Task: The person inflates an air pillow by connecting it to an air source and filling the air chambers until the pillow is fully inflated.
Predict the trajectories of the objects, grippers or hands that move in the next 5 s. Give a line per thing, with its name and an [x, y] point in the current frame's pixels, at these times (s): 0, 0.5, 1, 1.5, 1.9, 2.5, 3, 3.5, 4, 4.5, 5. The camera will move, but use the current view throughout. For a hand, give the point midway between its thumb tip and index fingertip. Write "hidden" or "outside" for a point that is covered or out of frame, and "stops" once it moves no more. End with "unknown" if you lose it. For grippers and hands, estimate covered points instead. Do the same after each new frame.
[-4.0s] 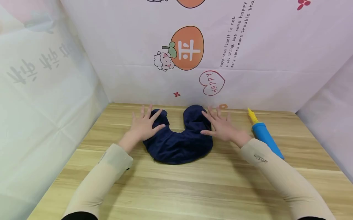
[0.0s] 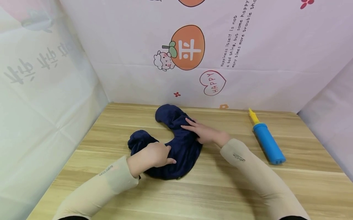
navy U-shaped inflatable neck pillow: [182, 147] [184, 144] [183, 142] [182, 140] [182, 138] [181, 135] stops
left hand: [176, 156] [187, 154] [188, 159] [191, 157] [192, 154] unknown
right hand: [194, 133] [191, 138] [189, 136] [188, 132] [187, 130] [186, 128] [185, 127] [188, 129] [197, 142] [200, 155] [200, 158]

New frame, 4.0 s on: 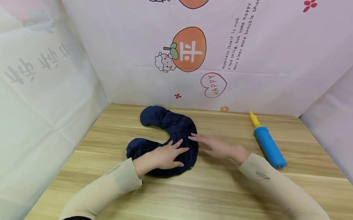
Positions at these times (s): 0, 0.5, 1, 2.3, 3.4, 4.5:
left hand: [190, 157] [187, 170] [188, 169] [186, 160] [185, 161] [185, 164]
right hand: [197, 144] [200, 158] [200, 160] [195, 164] [195, 158] [205, 155]

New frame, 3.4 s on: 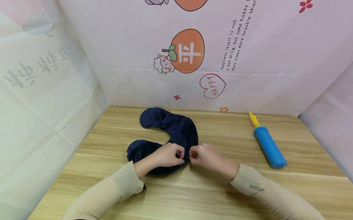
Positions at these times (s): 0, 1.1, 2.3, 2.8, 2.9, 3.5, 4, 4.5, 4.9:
right hand: [195, 158] [205, 156] [204, 151] [206, 143] [206, 142] [206, 137] [204, 134] [203, 129] [202, 126]

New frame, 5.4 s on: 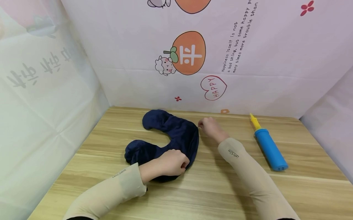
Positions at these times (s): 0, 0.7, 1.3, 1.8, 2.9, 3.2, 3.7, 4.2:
left hand: [185, 168] [183, 171] [195, 166] [197, 161] [195, 170] [195, 171] [197, 162] [196, 161]

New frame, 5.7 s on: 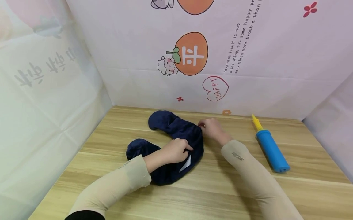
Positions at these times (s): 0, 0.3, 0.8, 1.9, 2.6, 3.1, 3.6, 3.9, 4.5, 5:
navy U-shaped inflatable neck pillow: [184, 142] [182, 144] [181, 144] [175, 143] [176, 145] stops
left hand: [194, 151] [191, 149] [188, 145] [180, 136] [183, 137] [186, 136] [188, 136] [187, 137] [190, 138] [190, 137]
right hand: [203, 126] [202, 127] [200, 132] [189, 137] [185, 136] [187, 134] stops

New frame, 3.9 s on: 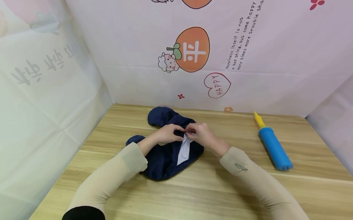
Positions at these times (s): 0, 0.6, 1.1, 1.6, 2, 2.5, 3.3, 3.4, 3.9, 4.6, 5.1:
right hand: [190, 133] [190, 134] [191, 134] [191, 133] [193, 132] [195, 131] [220, 119] [225, 119] [254, 117] [276, 132] [273, 136]

